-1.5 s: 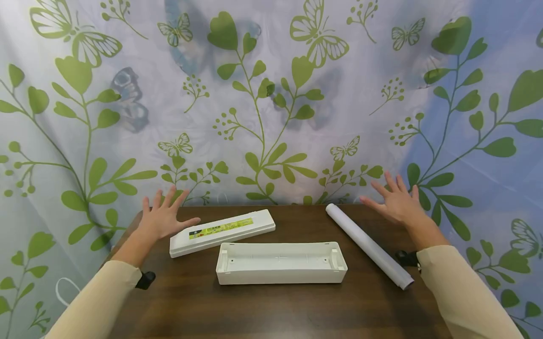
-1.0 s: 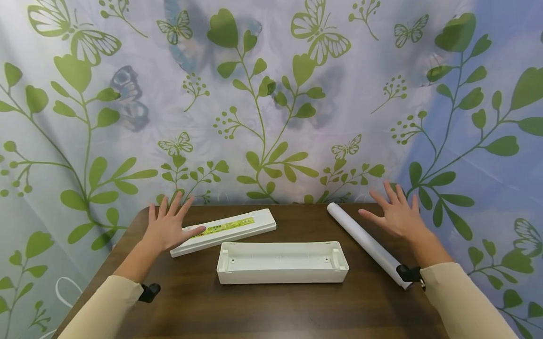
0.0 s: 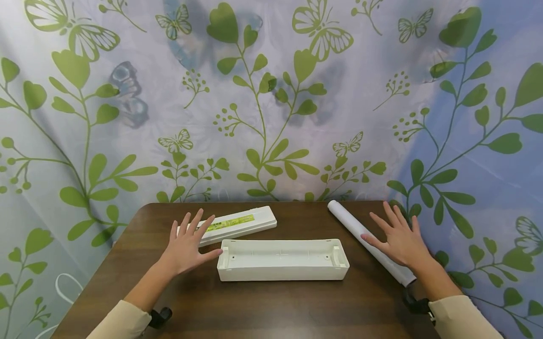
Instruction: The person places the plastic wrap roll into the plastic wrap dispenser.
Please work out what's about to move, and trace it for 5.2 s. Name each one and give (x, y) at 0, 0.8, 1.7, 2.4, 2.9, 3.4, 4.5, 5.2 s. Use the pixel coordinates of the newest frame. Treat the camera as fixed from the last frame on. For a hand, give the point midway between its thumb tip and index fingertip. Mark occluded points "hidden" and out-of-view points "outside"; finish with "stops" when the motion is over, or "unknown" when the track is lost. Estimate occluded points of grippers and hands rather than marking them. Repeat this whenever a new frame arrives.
left hand: (220, 235) (230, 245) (230, 251) (230, 254) stops
right hand: (373, 225) (378, 238) (380, 239) (379, 245) stops

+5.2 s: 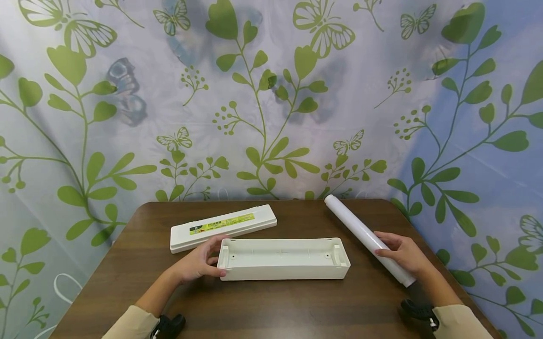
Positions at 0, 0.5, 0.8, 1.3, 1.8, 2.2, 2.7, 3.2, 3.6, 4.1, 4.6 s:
white plastic wrap roll: (368, 240) (365, 238) (362, 235) (355, 233) (348, 231) (340, 233) (329, 234) (318, 236) (309, 236) (301, 238) (297, 240)
right hand: (379, 243) (375, 241) (374, 239) (367, 237) (361, 236) (353, 238) (344, 239) (334, 241) (326, 241) (320, 241) (317, 244)

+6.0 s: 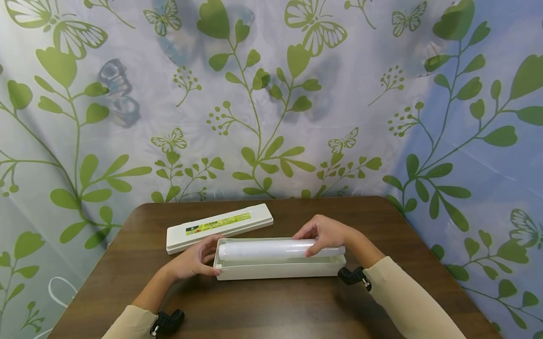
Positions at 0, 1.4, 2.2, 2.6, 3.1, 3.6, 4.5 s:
right hand: (302, 250) (299, 252) (300, 254) (301, 255) (300, 255) (304, 249) (323, 237)

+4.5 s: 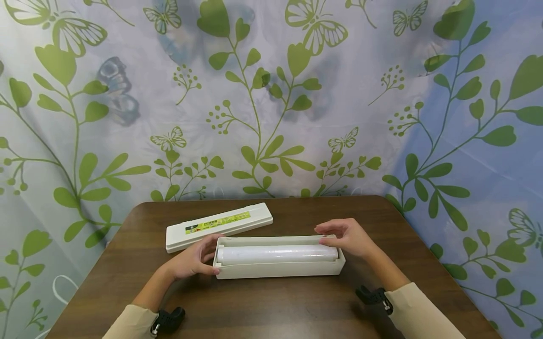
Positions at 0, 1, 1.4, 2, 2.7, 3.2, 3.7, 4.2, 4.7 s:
left hand: (226, 255) (226, 254) (226, 254) (225, 254) (222, 254) (216, 255) (202, 250) (190, 244) (181, 237)
right hand: (323, 236) (342, 237) (343, 241) (341, 247) (339, 249) stops

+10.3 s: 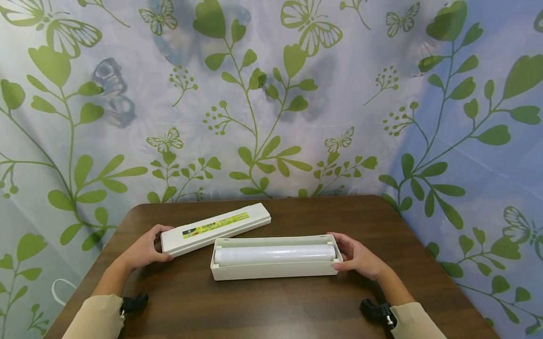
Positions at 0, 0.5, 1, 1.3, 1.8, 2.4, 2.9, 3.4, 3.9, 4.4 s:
white dispenser lid with yellow-green label: (216, 228) (218, 227) (219, 227) (219, 227) (221, 226) (222, 226) (224, 222) (225, 219) (228, 216) (233, 214)
left hand: (175, 244) (178, 241) (180, 240) (181, 240) (183, 239) (184, 237) (183, 234) (184, 231) (186, 229) (189, 227)
right hand: (334, 251) (335, 251) (335, 251) (334, 251) (334, 251) (334, 252) (334, 252) (335, 251) (335, 246) (326, 227)

